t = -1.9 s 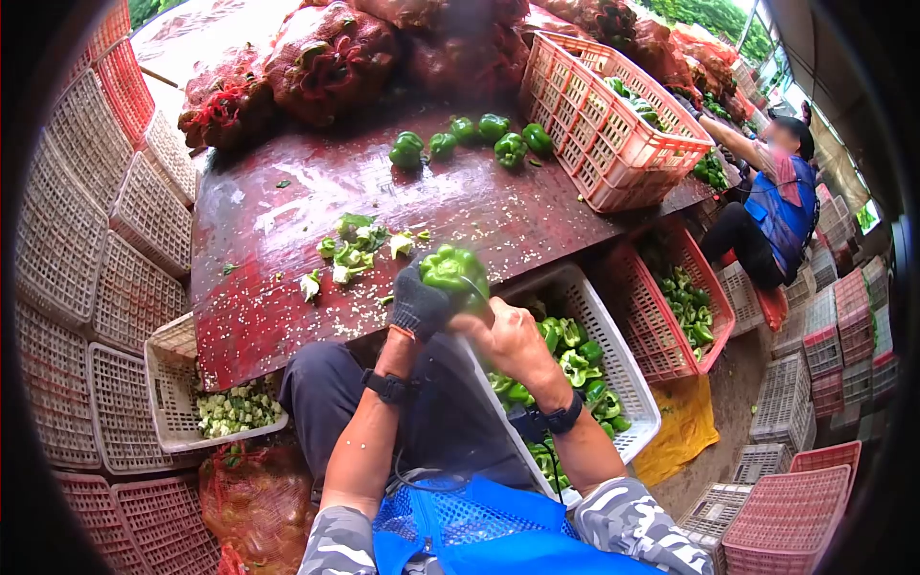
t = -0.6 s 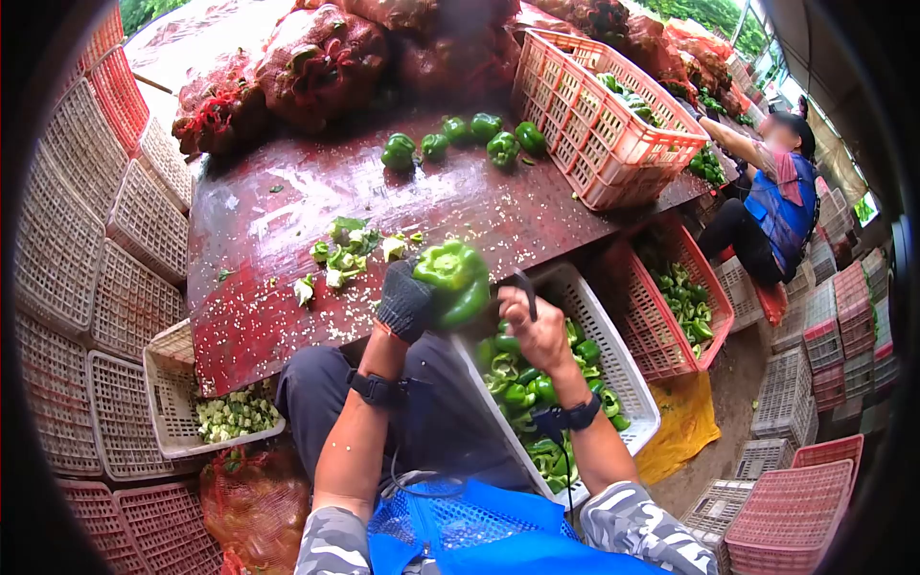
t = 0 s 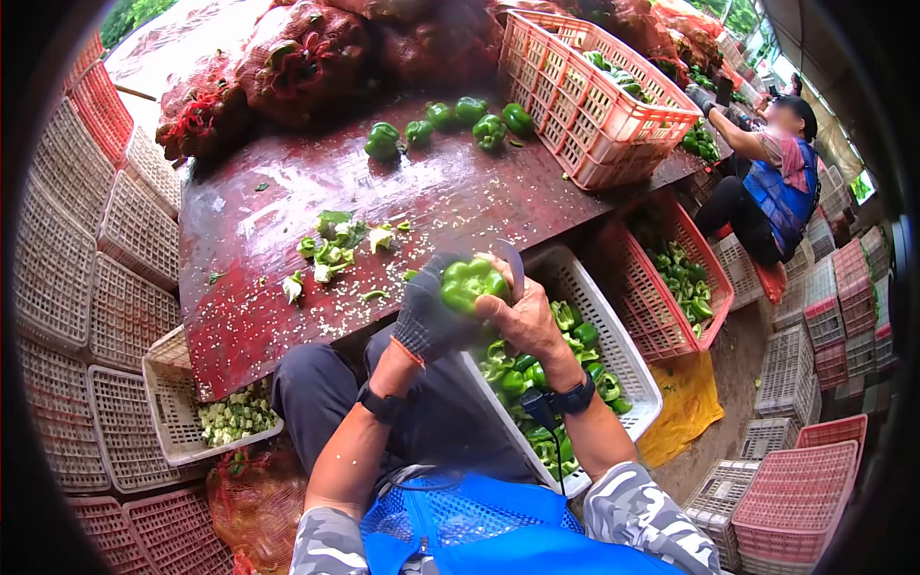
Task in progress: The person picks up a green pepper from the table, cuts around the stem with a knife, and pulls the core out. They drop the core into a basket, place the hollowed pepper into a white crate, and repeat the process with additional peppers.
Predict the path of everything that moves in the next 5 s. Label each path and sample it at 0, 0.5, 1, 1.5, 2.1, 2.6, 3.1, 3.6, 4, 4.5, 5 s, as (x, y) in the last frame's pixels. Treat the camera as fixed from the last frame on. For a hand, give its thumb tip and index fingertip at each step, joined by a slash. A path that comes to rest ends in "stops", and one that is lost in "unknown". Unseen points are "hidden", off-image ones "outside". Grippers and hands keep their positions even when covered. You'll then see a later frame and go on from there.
small curved knife: (515, 269) (534, 277) hidden hidden (496, 353) (512, 348) (544, 326) (597, 319) (601, 282) (430, 174) (385, 120)
green bell pepper: (471, 285) (476, 297) (467, 289) (497, 342) (482, 345) (490, 342) (500, 345) (527, 390) hidden hidden hidden
pale pepper core: hidden hidden hidden hidden hidden hidden (532, 321) (582, 323) (576, 303) hidden hidden
left hand: (493, 312)/(470, 261) (484, 314)/(487, 284) (483, 299)/(491, 272) (488, 355)/(494, 345) (479, 356)/(472, 347) (488, 353)/(482, 342) (496, 352)/(489, 349) (534, 366)/(536, 367) (550, 326)/(548, 300) (327, 242)/(315, 224) (324, 241)/(305, 215)
right hand: (477, 305)/(479, 263) (500, 312)/(487, 285) (577, 325)/(560, 311) (532, 358)/(535, 319) (508, 351)/(501, 323) (515, 341)/(511, 316) (526, 329)/(532, 313) (577, 330)/(582, 317) (567, 313)/(574, 295) (408, 205)/(418, 186) (364, 139)/(395, 135)

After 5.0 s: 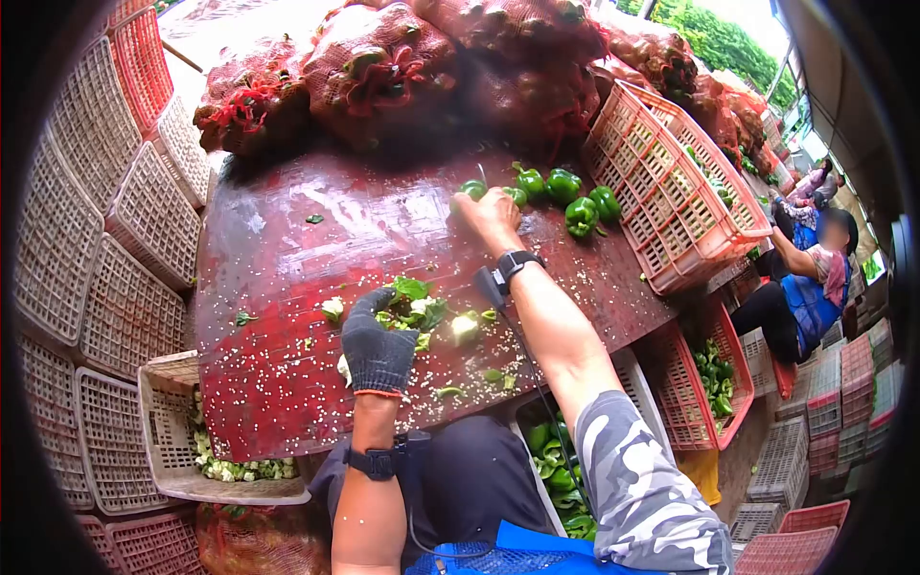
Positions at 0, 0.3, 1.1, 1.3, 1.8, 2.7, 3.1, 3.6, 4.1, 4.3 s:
small curved knife: (483, 181) (517, 215) (580, 377) (549, 386) (534, 381) (553, 378) (591, 376) (605, 397) (628, 413) (673, 417)
green bell pepper: (471, 196) (481, 237) (498, 357) (496, 359) (499, 359) (508, 371) (538, 382) (558, 405) (567, 419) (572, 415)
left hand: (407, 327)/(388, 291) (423, 325)/(408, 290) (510, 383)/(513, 355) (508, 369)/(505, 340) (508, 373)/(511, 356) (504, 377)/(515, 356) (533, 383)/(529, 348) (566, 407)/(556, 373) (565, 423)/(556, 402) (561, 424)/(564, 413)
right hand: (457, 199)/(488, 200) (492, 255)/(496, 222) (550, 411)/(558, 366) (548, 407)/(544, 401) (528, 395)/(529, 403) (527, 396)/(527, 346) (557, 414)/(565, 363) (576, 432)/(575, 399) (601, 451)/(593, 423) (638, 447)/(635, 419)

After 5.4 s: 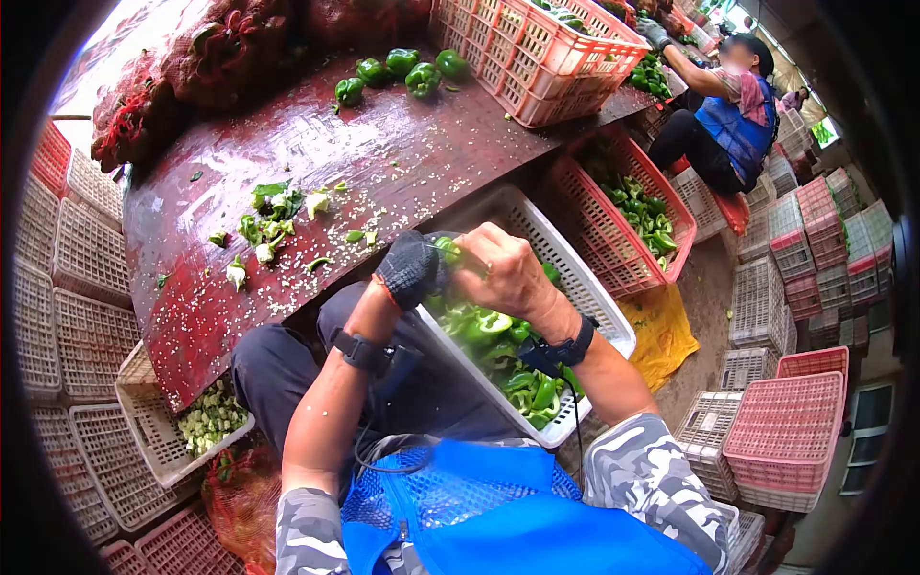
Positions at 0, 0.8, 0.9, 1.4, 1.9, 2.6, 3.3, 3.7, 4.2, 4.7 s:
small curved knife: (471, 259) (484, 247) (485, 246) (492, 240) (522, 241) (581, 231) (449, 193) (324, 175) (392, 66) (415, 70)
green bell pepper: (446, 256) (454, 271) (455, 266) (462, 265) (477, 274) (495, 324) hidden hidden hidden hidden
left hand: (443, 277)/(438, 270) (444, 294)/(443, 286) (446, 290)/(446, 282) (464, 288)/(451, 286) (469, 294)/(459, 291) (517, 301)/(525, 273) (265, 206)/(254, 192) (214, 220)/(211, 201) (226, 223)/(222, 198) (249, 217)/(243, 194)
right hand: (466, 267)/(461, 243) (468, 283)/(462, 260) (469, 279)/(465, 256) (476, 265)/(479, 249) (492, 272)/(494, 252) (550, 267)/(550, 240) (423, 229)/(427, 210) (321, 212)/(334, 191) (389, 89)/(391, 67) (401, 98)/(411, 76)

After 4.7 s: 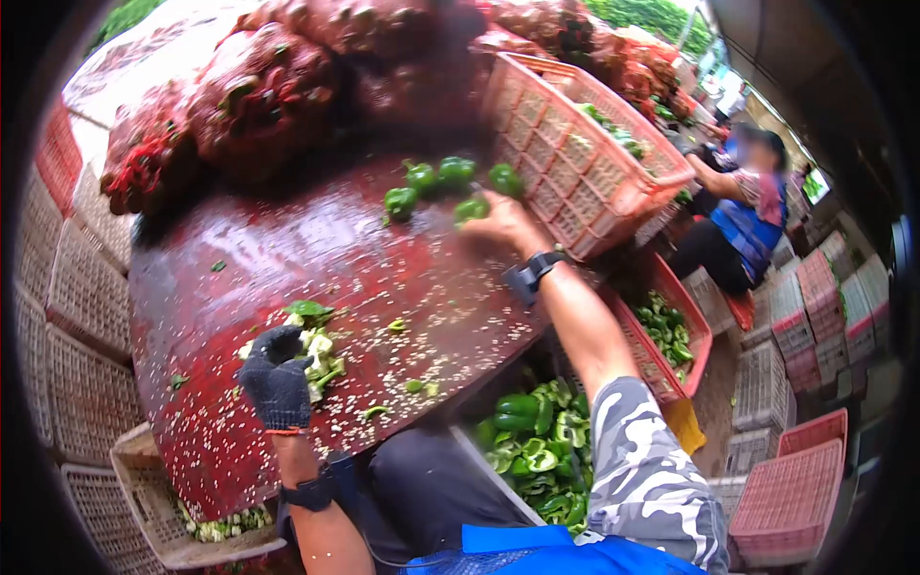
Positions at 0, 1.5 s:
small curved knife: (480, 194) (526, 421)
green bell pepper: (473, 214) (457, 385)
left hand: (299, 358)/(292, 329) (490, 418)/(486, 387)
right hand: (465, 228)/(473, 198) (530, 435)/(520, 452)

